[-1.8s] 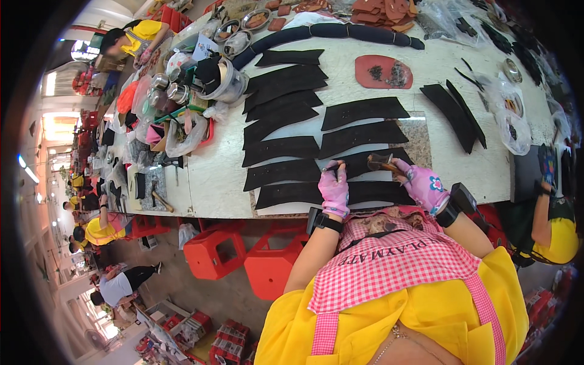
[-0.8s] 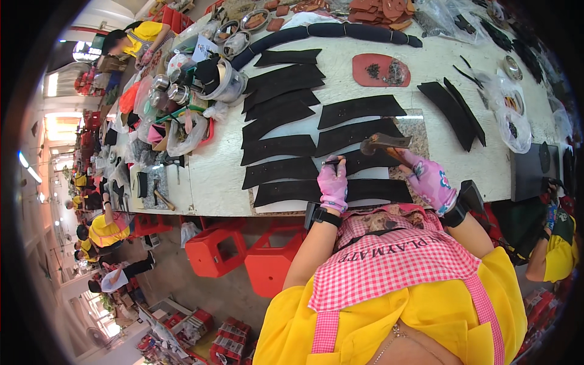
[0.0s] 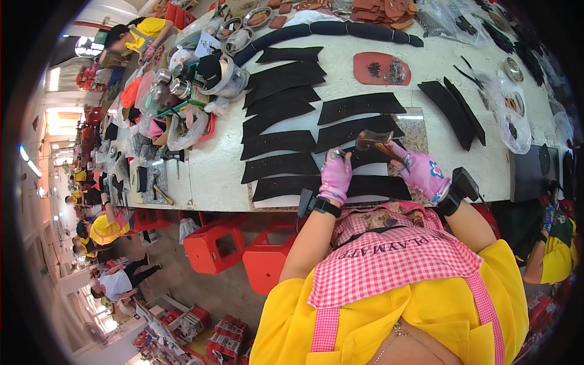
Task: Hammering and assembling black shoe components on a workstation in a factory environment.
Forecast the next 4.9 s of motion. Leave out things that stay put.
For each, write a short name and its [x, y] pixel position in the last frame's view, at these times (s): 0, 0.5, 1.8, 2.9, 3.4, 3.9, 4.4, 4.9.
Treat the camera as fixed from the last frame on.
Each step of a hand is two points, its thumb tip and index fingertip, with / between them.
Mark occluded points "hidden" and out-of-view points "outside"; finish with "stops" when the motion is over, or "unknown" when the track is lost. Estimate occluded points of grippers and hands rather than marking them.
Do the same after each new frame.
claw hammer with wooden handle: [383, 147] [386, 191] [398, 177] [432, 159] [452, 166] stops
thin metal hole punch: [337, 153] [334, 185] [333, 182] [340, 175] [312, 177] hidden hidden hidden
curved black shoe piece: [360, 105] [360, 105] [360, 105] [360, 105] [360, 105] [352, 113] [349, 108] hidden
curved black shoe piece: [356, 129] [356, 129] [356, 129] [356, 129] [356, 129] [352, 122] [351, 115] hidden
curved black shoe piece: [365, 157] [365, 157] [365, 157] [365, 157] [361, 156] [349, 134] hidden hidden
left hand: [348, 154]/[343, 156] [341, 187]/[339, 183] [343, 181]/[343, 179] [349, 178]/[343, 179] [323, 177]/[323, 177] [296, 201]/[293, 202] [294, 245]/[293, 248] [284, 226]/[284, 226]
right hand: [396, 165]/[390, 144] [400, 202]/[394, 184] [403, 193]/[404, 176] [434, 175]/[437, 155] [376, 193]/[361, 147] [381, 142]/[359, 95] [375, 119]/[371, 94] [296, 81]/[284, 60]

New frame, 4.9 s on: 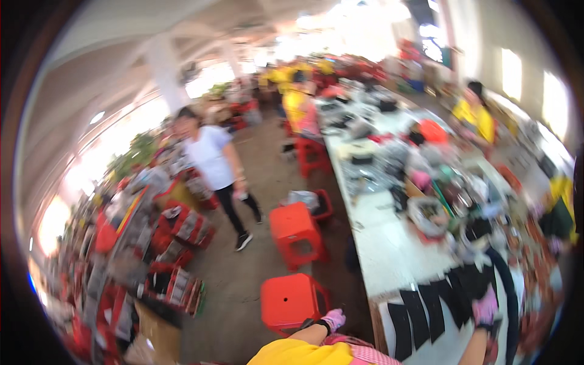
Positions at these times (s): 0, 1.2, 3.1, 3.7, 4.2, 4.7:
thin metal hole punch: hidden hidden [330, 255] [329, 237] [381, 267] [411, 281]
curved black shoe piece: hidden hidden [420, 277] [447, 325] [430, 319] [455, 292]
curved black shoe piece: [401, 330] [401, 330] [353, 299] [339, 291] [375, 316] [407, 319]
curved black shoe piece: [433, 311] [431, 293] hidden hidden hidden hidden
curved black shoe piece: [451, 303] [439, 286] hidden hidden hidden hidden
left hand: [344, 315]/[341, 313] [399, 302]/[394, 284] [339, 270]/[332, 266] [333, 253]/[326, 249] [382, 286]/[376, 280] [416, 297]/[415, 292]
right hand: [477, 298]/[491, 283] [430, 310]/[452, 288] [411, 305]/[411, 309] [448, 350]/[448, 343] [414, 357]/[425, 350] [435, 322]/[440, 315]

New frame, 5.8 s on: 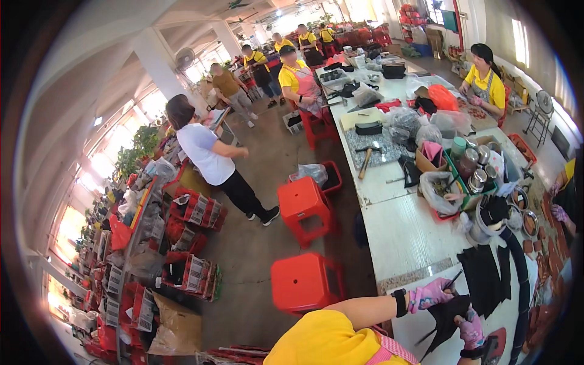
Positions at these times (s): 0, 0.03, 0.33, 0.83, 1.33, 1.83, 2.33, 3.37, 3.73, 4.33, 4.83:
thin metal hole punch: [454, 279] [453, 277] [436, 261] [422, 272] [407, 281] [400, 296] [360, 289] [366, 259] [368, 260] [363, 253] hidden
curved black shoe piece: hidden hidden hidden hidden hidden hidden [459, 311] [424, 302] [413, 301] [406, 310] [406, 310]
left hand: [453, 295]/[449, 294] [453, 294]/[448, 293] [440, 267]/[436, 275] [408, 275]/[405, 283] [408, 287]/[401, 291] [402, 301]/[396, 304] [364, 291]/[364, 295] [369, 263]/[369, 266] [370, 262]/[370, 265] [366, 259]/[364, 258] [339, 268]/[338, 268]
right hand: [455, 319]/[457, 305] [455, 317]/[457, 303] [481, 291]/[490, 279] [486, 328]/[497, 324] outside outside [463, 338]/[479, 319] [426, 328]/[446, 313] [413, 326]/[433, 311] outside unknown

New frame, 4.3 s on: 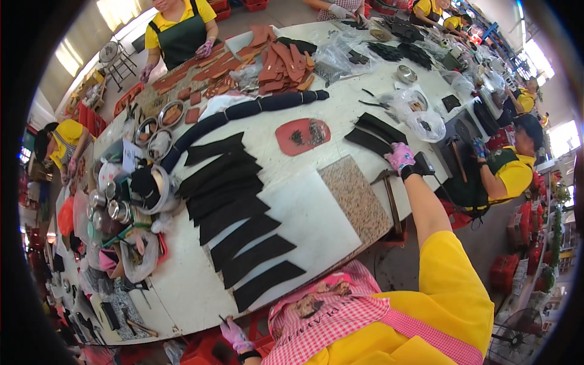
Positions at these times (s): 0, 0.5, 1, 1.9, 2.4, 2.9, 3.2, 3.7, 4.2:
thin metal hole punch: [224, 321] hidden hidden [277, 339] [255, 331] [232, 332] [218, 335] [186, 340] [202, 298]
curved black shoe piece: hidden hidden hidden [288, 182] [299, 176] stops
curved black shoe piece: hidden hidden hidden [287, 179] [307, 204] [311, 201] stops
curved black shoe piece: hidden hidden hidden [290, 173] [310, 198] [319, 221] stops
curved black shoe piece: hidden [373, 123] [366, 143] [288, 174] [309, 198] [328, 240] [334, 254] stops
left hand: [228, 318]/[228, 317] [248, 335]/[249, 335] [263, 322]/[261, 325] [279, 336]/[280, 335] [258, 329]/[260, 329] [235, 326]/[241, 324] [217, 306]/[222, 303] [194, 352]/[187, 349] [204, 313]/[207, 309]
right hand: [387, 157]/[393, 146] [387, 141]/[390, 126] [381, 160]/[383, 139] [317, 177]/[308, 152] [337, 200]/[326, 177] [354, 235]/[342, 215] [359, 230]/[350, 210] [344, 132]/[341, 112] [184, 351]/[182, 348]

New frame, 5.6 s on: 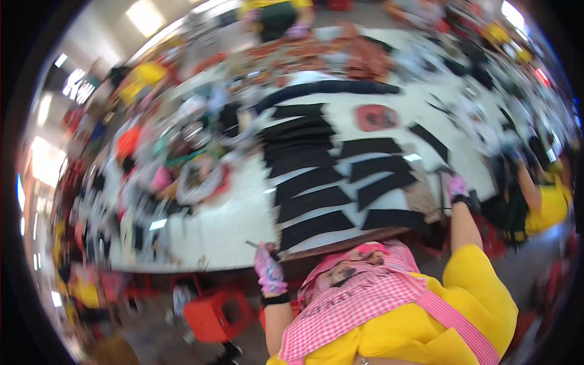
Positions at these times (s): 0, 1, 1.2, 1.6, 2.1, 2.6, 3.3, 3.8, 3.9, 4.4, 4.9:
claw hammer with wooden handle: [446, 187] [436, 143] [347, 136] [294, 152] [295, 148] [259, 131] [286, 133] [244, 106] [249, 110] [255, 127] [297, 161]
thin metal hole punch: [254, 245] [276, 163] [282, 171] [276, 172] [279, 177] [280, 174] [281, 171] [281, 171] [281, 171] [278, 175] [274, 178]
left hand: [262, 244]/[272, 245] [281, 175]/[273, 160] [285, 182]/[281, 173] [282, 170]/[282, 169] [287, 177]/[286, 174] [295, 172]/[294, 166] [288, 172]/[288, 171] [289, 173]/[289, 173] [288, 173]/[289, 173] [295, 173]/[294, 169] [285, 179]/[285, 178]
right hand: [447, 174]/[451, 173] [442, 164]/[441, 153] [371, 161]/[370, 148] [333, 175]/[326, 159] [334, 175]/[328, 159] [307, 164]/[302, 149] [331, 165]/[327, 147] [309, 142]/[299, 125] [312, 146]/[303, 130] [307, 159]/[300, 143] [339, 190]/[333, 174]

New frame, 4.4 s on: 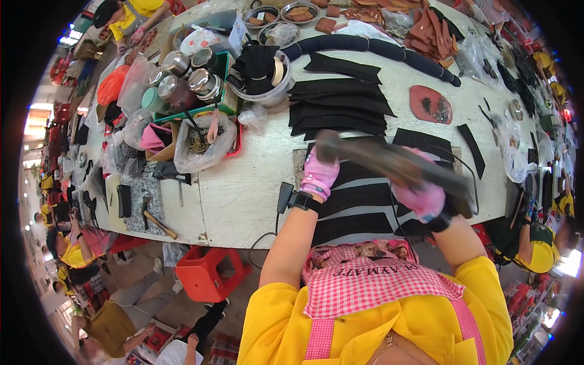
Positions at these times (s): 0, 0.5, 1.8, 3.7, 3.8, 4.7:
claw hammer with wooden handle: [394, 170] [383, 175] [376, 165] [364, 195] [358, 197] hidden
thin metal hole punch: [312, 146] [308, 151] [319, 166] hidden hidden hidden
left hand: [335, 150]/[335, 144] [322, 155]/[321, 154] [328, 169]/[324, 170] [325, 195]/[324, 193] [323, 196]/[322, 194] [342, 176]/[336, 172]
right hand: [380, 163]/[376, 139] [391, 192]/[389, 172] [385, 186]/[383, 164] [378, 210]/[369, 189] [375, 210]/[365, 189] unknown

